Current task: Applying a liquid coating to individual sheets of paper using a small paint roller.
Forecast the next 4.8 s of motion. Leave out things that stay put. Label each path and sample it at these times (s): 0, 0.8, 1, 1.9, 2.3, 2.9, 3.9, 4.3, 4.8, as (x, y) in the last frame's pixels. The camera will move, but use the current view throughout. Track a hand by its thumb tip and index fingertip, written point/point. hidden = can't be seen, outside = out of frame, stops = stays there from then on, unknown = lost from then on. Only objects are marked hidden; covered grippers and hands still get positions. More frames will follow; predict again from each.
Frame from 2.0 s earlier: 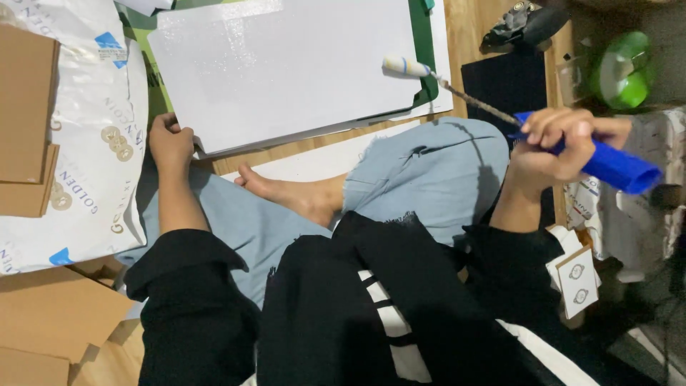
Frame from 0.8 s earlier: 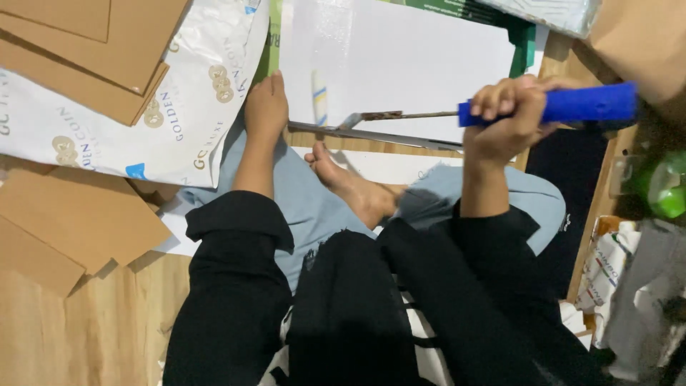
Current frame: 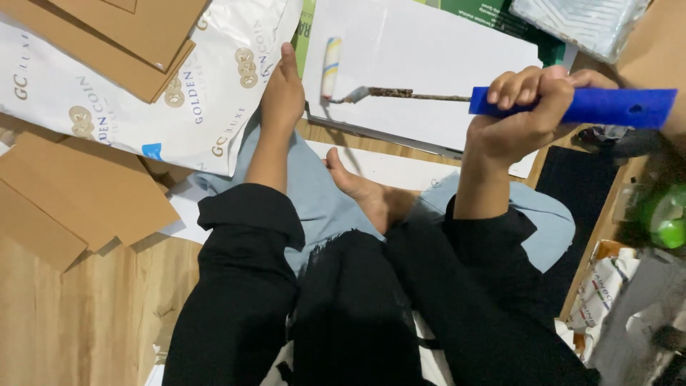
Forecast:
small paint roller with blue handle: (480, 101) (459, 58) (435, 43) (486, 22) (469, 108) (561, 153) (641, 147) (599, 51) outside
left hand: (284, 45)/(306, 66) (277, 44)/(283, 28) (278, 45)/(285, 25) (263, 44)/(283, 17) (265, 37)/(297, 24) (311, 48)/(315, 53) (302, 77)/(304, 59) (298, 82)/(301, 55) (303, 82)/(303, 55)
right hand: (544, 74)/(542, 91) (527, 20)/(513, 44) (495, 1)/(512, 17) outside/(552, 4) (520, 84)/(531, 94) (625, 138)/(616, 155) outside (683, 60)/(679, 56) outside

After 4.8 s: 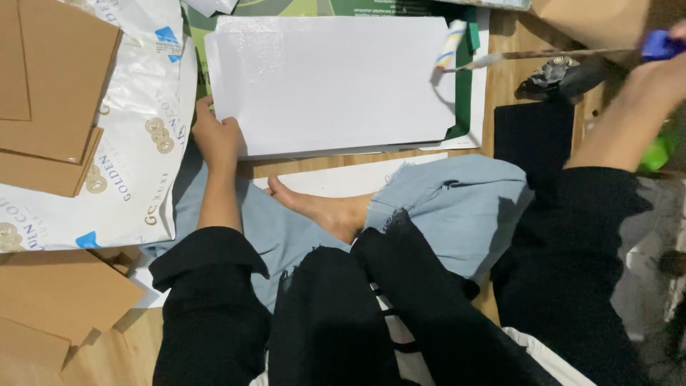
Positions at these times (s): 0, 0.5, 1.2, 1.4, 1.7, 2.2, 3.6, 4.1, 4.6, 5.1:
small paint roller with blue handle: (652, 46) (557, 94) (493, 95) (593, 75) (550, 75) (556, 74) (537, 53) (543, 41) (545, 42) (560, 42)
white paper sheet with notched corners: (332, 84) (332, 84) (332, 84) (332, 84) (347, 82) (347, 79) hidden outside outside outside
left hand: (221, 126)/(213, 100) (218, 124)/(212, 96) (220, 123)/(209, 98) (220, 123)/(212, 98) (215, 113)/(214, 99) (224, 85)/(218, 85) outside outside outside (230, 126)/(197, 112)
right hand: outside/(673, 43) (628, 60)/(617, 79) (557, 76)/(557, 86) (637, 112)/(619, 93) (590, 106)/(563, 93) (592, 98)/(560, 87) (552, 77)/(539, 68) (568, 59)/(543, 58) (573, 61)/(543, 58) (563, 66)/(572, 66)

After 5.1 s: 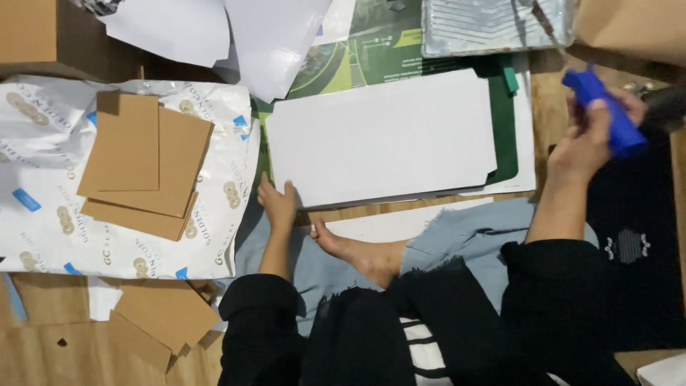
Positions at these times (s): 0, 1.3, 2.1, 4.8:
small paint roller with blue handle: (582, 81) (507, 13) (530, 73) outside
left hand: (286, 181)/(263, 172) (289, 170)/(278, 171) (325, 175)/(299, 153) (249, 169)/(265, 153)
right hand: (590, 105)/(603, 104) (499, 28)/(507, 25) (564, 74)/(557, 62) outside

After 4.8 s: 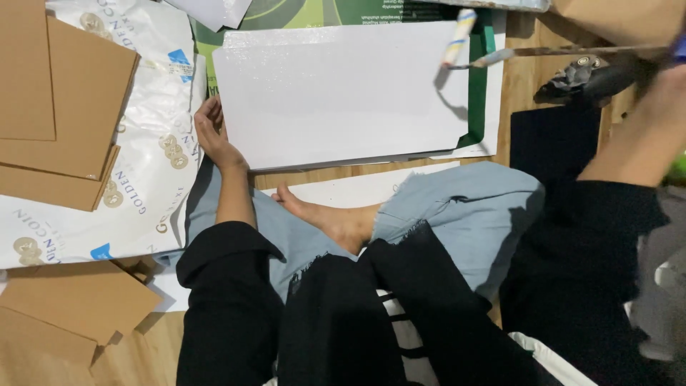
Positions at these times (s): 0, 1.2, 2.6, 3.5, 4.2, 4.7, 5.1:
small paint roller with blue handle: (675, 48) (547, 150) (669, 164) (559, 207) (586, 237) (511, 151) (398, 151)
left hand: (193, 118)/(210, 99) (196, 116)/(211, 98) (199, 114)/(213, 100) (203, 114)/(213, 98) (203, 115)/(217, 99) (219, 123)/(210, 115) (211, 120)/(204, 108)
right hand: outside (607, 119)/(610, 135) outside (600, 207)/(600, 224) (654, 243)/(659, 253) (557, 112)/(572, 121) (440, 116)/(447, 139)

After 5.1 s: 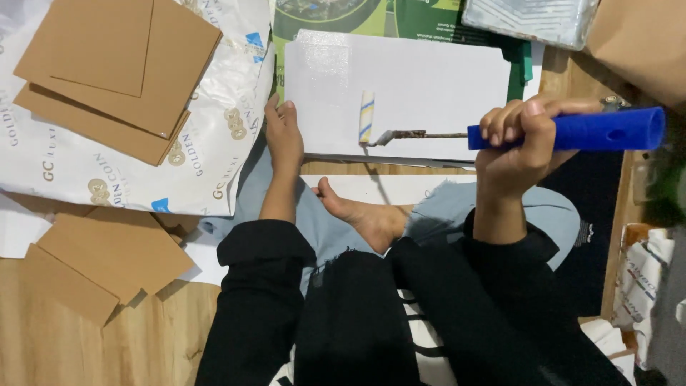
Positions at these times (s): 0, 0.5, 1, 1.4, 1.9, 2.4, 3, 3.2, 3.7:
small paint roller with blue handle: (477, 137) (520, 157) (534, 176) (428, 148) (406, 128) (401, 92) (379, 58) (363, 49) (382, 81)
left hand: (286, 104)/(276, 95) (288, 108)/(279, 104) (283, 106)/(287, 113) (264, 109)/(271, 113) (239, 117)/(261, 98) (240, 112)/(259, 90) (238, 106)/(245, 83) (234, 108)/(242, 81) (219, 111)/(220, 78)
right hand: (525, 107)/(525, 129) (579, 132)/(589, 146) (595, 155)/(591, 182) (473, 115)/(475, 140) (453, 90)/(453, 119) (445, 45)/(460, 50) (424, 1)/(440, 15) outside/(415, 11) (428, 32)/(432, 53)

